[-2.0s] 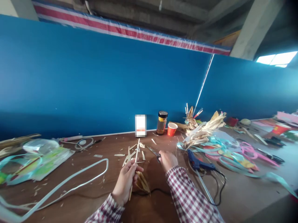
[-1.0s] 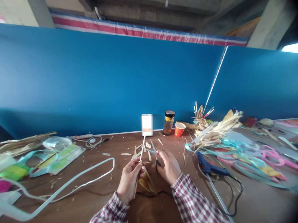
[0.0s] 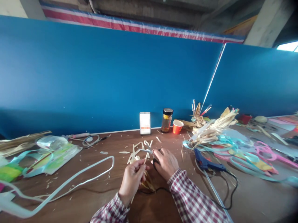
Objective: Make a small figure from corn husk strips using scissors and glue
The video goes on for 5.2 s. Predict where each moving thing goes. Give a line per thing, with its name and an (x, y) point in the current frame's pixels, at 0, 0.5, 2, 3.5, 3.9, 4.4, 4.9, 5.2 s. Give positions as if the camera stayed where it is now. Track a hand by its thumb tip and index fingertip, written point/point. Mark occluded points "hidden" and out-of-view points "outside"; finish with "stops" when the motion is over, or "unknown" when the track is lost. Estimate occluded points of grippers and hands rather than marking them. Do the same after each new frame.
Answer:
black-handled scissors: (152, 154) (152, 154) (151, 155) (150, 157) (150, 157) (148, 158) stops
long thin husk-wrapped stick: (142, 168) (142, 165) (141, 162) (140, 164) (143, 170) (145, 172) stops
left hand: (147, 164)/(148, 160) (147, 166)/(147, 160) (142, 162)/(143, 159) (142, 159)/(144, 159) (146, 161)/(147, 160) (146, 162)/(147, 165) stops
right hand: (155, 161)/(154, 152) (159, 161)/(155, 155) (156, 160)/(153, 156) (150, 166)/(149, 164) (152, 166)/(150, 160) (150, 167)/(149, 164) (149, 167)/(148, 164) (148, 167)/(147, 166)

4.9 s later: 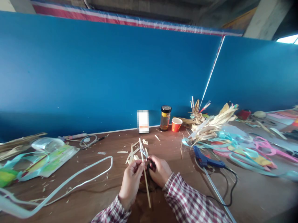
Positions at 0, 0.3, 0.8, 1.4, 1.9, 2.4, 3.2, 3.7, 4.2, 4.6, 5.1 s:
black-handled scissors: (147, 157) (146, 158) (146, 159) (145, 160) (145, 161) (146, 162) (148, 164) (146, 165) (145, 164) (157, 146) (148, 157)
long thin husk-wrapped stick: (145, 172) (144, 172) (144, 172) (142, 176) (142, 178) (143, 179) (136, 176) (132, 172) (132, 173) (141, 168) (134, 175)
left hand: (146, 163)/(147, 162) (145, 163)/(146, 163) (145, 163)/(145, 164) (141, 161)/(143, 165) (143, 162)/(144, 167) (143, 161)/(145, 169) (138, 158)/(142, 162) (135, 156)/(137, 160) (135, 157)/(138, 161) (140, 162)/(143, 165) (136, 158)/(139, 159)
right hand: (148, 166)/(147, 163) (146, 166)/(146, 165) (146, 168)/(144, 165) (146, 170)/(144, 166) (147, 171)/(145, 166) (146, 172)/(144, 171) (146, 170)/(145, 169) (151, 164)/(142, 173) (149, 163)/(142, 171) (154, 151)/(152, 154) (147, 166)/(148, 160)

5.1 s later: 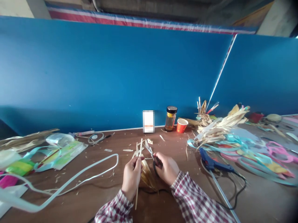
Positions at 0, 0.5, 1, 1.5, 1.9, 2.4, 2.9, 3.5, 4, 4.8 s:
black-handled scissors: (153, 156) (150, 159) (150, 157) (153, 165) (153, 158) (151, 159) (150, 161) (152, 162) (151, 164) (151, 164)
long thin husk-wrapped stick: (139, 173) (138, 173) (137, 171) (137, 165) (134, 173) (139, 170) (138, 172) (139, 167) (136, 173) (137, 169)
right hand: (152, 165)/(153, 160) (154, 168)/(152, 160) (154, 166)/(154, 161) (149, 169)/(149, 169) (152, 166)/(153, 161) (152, 169)/(152, 162) (150, 172)/(150, 164) (148, 170)/(149, 168) (154, 161)/(147, 173) (156, 157)/(146, 173)

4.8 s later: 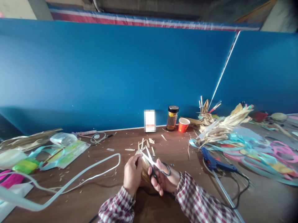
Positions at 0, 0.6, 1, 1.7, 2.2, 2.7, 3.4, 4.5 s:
black-handled scissors: (153, 164) (169, 149) (153, 156) (152, 159) (151, 160) (152, 157) (152, 157) (157, 163)
long thin husk-wrapped stick: (139, 168) (137, 172) (140, 171) (142, 172) (143, 173) (141, 174) (138, 174) (136, 171)
left hand: (141, 157)/(144, 156) (141, 154)/(143, 155) (144, 156)/(145, 154) (146, 157)/(147, 157) (146, 157)/(148, 164) (145, 156)/(146, 165) (144, 157)/(146, 159) (143, 154)/(146, 155)
right hand: (158, 156)/(148, 172) (164, 149)/(164, 149) (155, 166)/(155, 160) (151, 168)/(154, 165) (149, 169)/(151, 164) (155, 166)/(156, 161) (158, 163)/(157, 162) (152, 168)/(151, 164)

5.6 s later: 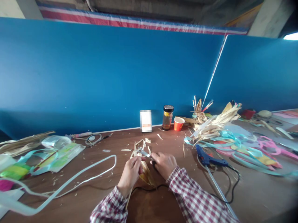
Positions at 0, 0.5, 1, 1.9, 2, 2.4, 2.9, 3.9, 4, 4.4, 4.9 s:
black-handled scissors: (149, 155) (153, 158) (150, 156) (167, 146) (169, 147) (167, 146) (157, 150) stops
long thin husk-wrapped stick: (136, 172) (136, 171) (136, 174) (135, 169) (134, 168) (133, 167) (130, 166) (128, 168) (129, 167) (140, 163) (151, 156)
wide corn husk leaf: (146, 173) (146, 173) (146, 173) (146, 173) (146, 173) (146, 173) (146, 173) (152, 153) (155, 150) (167, 145) (167, 145)
left hand: (143, 156)/(146, 160) (142, 156)/(145, 158) (142, 155)/(145, 158) (136, 156)/(139, 151) (136, 155)/(138, 151) (136, 154)/(137, 152) (132, 152)/(134, 151) (130, 153)/(132, 152) (132, 153)/(133, 151) (147, 163)/(147, 160) (145, 163)/(146, 159)
right hand: (154, 160)/(153, 157) (152, 161)/(151, 161) (153, 163)/(153, 160) (168, 159)/(168, 147) (169, 157)/(169, 145) (168, 151)/(171, 151) (171, 152)/(170, 146) (162, 153)/(158, 151) (165, 151)/(162, 148) (154, 159)/(149, 151) (160, 153)/(156, 154)

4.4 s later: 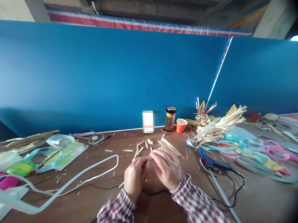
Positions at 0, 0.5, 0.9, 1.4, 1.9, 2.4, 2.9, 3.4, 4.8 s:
long thin husk-wrapped stick: (142, 164) (153, 158) (162, 160) (169, 161) (166, 162) (164, 165) (168, 164) (166, 165) (170, 165)
short narrow corn husk strip: hidden hidden hidden (138, 161) (147, 159) (151, 158) (153, 163) stops
left hand: (149, 165)/(149, 161) (147, 164)/(148, 160) (141, 157)/(142, 155) (137, 162)/(139, 160) (149, 160)/(150, 162) (153, 164)/(150, 157) (156, 167)/(153, 161) (154, 164)/(154, 166) (155, 165)/(154, 170)
right hand: (156, 160)/(151, 152) (162, 155)/(158, 156) (155, 160)/(152, 158) (157, 159)/(158, 159) (155, 159)/(154, 160) (155, 162)/(151, 153) (157, 158)/(157, 161) (155, 161)/(154, 155) (157, 158)/(153, 159)

